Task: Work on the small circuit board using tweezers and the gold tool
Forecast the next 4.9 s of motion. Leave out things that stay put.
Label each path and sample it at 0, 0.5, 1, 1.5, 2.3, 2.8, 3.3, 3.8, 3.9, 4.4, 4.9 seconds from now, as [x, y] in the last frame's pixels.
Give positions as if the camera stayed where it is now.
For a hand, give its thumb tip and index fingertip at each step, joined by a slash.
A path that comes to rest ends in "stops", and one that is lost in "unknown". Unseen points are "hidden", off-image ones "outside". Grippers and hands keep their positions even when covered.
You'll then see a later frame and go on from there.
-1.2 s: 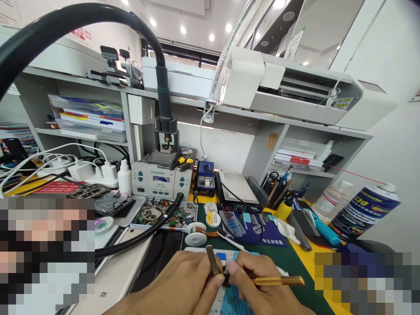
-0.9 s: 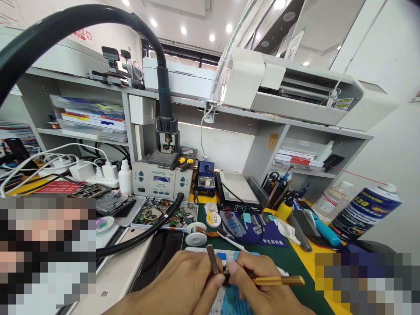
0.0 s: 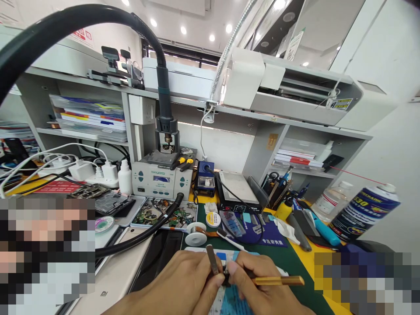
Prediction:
right hand: [228, 262]/[234, 290] [228, 262]/[233, 289] [229, 262]/[236, 290] [229, 262]/[238, 290] [231, 263]/[238, 290] [230, 261]/[238, 290] [230, 261]/[241, 292] [230, 262]/[243, 292] stops

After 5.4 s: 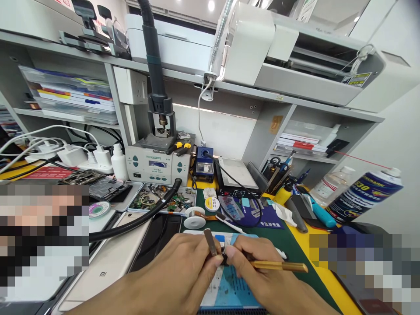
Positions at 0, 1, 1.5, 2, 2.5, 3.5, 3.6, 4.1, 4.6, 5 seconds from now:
gold-handled precision tool: [272, 265] [273, 267] [272, 267] [273, 267] [273, 266] [273, 268] [274, 268] [274, 271] [275, 274] [274, 275]

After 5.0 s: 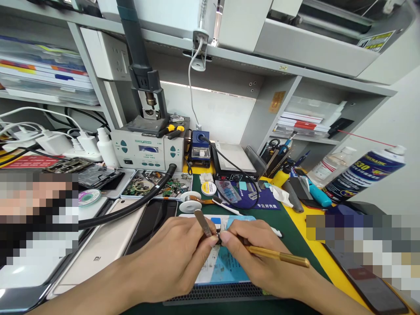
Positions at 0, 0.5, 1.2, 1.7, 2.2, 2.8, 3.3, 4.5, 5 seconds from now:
gold-handled precision tool: [270, 254] [271, 255] [272, 255] [271, 254] [270, 254] [271, 255] [272, 256] [270, 252] [268, 244]

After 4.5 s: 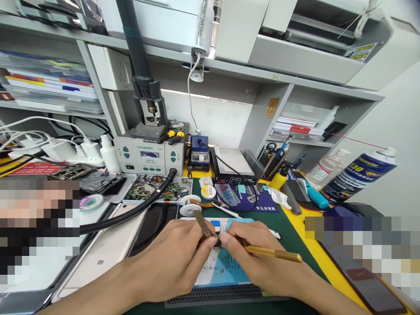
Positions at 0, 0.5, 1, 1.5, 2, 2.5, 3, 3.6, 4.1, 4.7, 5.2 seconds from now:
metal tweezers: [203, 225] [202, 223] [195, 215] [201, 223] [199, 219] [206, 215] [196, 212] [192, 206] [191, 204] hidden hidden
gold-handled precision tool: [266, 252] [265, 244] [257, 228] [257, 229] [255, 233] [275, 254] [265, 248] [256, 244] [260, 241] [258, 245] [257, 234]
left hand: [212, 241]/[215, 249] [212, 239]/[214, 248] [214, 235]/[207, 251] [216, 241]/[212, 252] [216, 241]/[212, 245] [217, 238]/[210, 247] [217, 239]/[211, 232] [214, 235]/[210, 221] [215, 235]/[211, 221] unknown
right hand: [224, 235]/[244, 253] [223, 230]/[242, 250] [223, 224]/[229, 245] [221, 226]/[227, 246] [219, 233]/[225, 248] [234, 247]/[240, 245] [230, 252]/[234, 255] [225, 254]/[226, 257] [226, 249]/[231, 255] [222, 250]/[228, 252] [223, 245]/[231, 249]

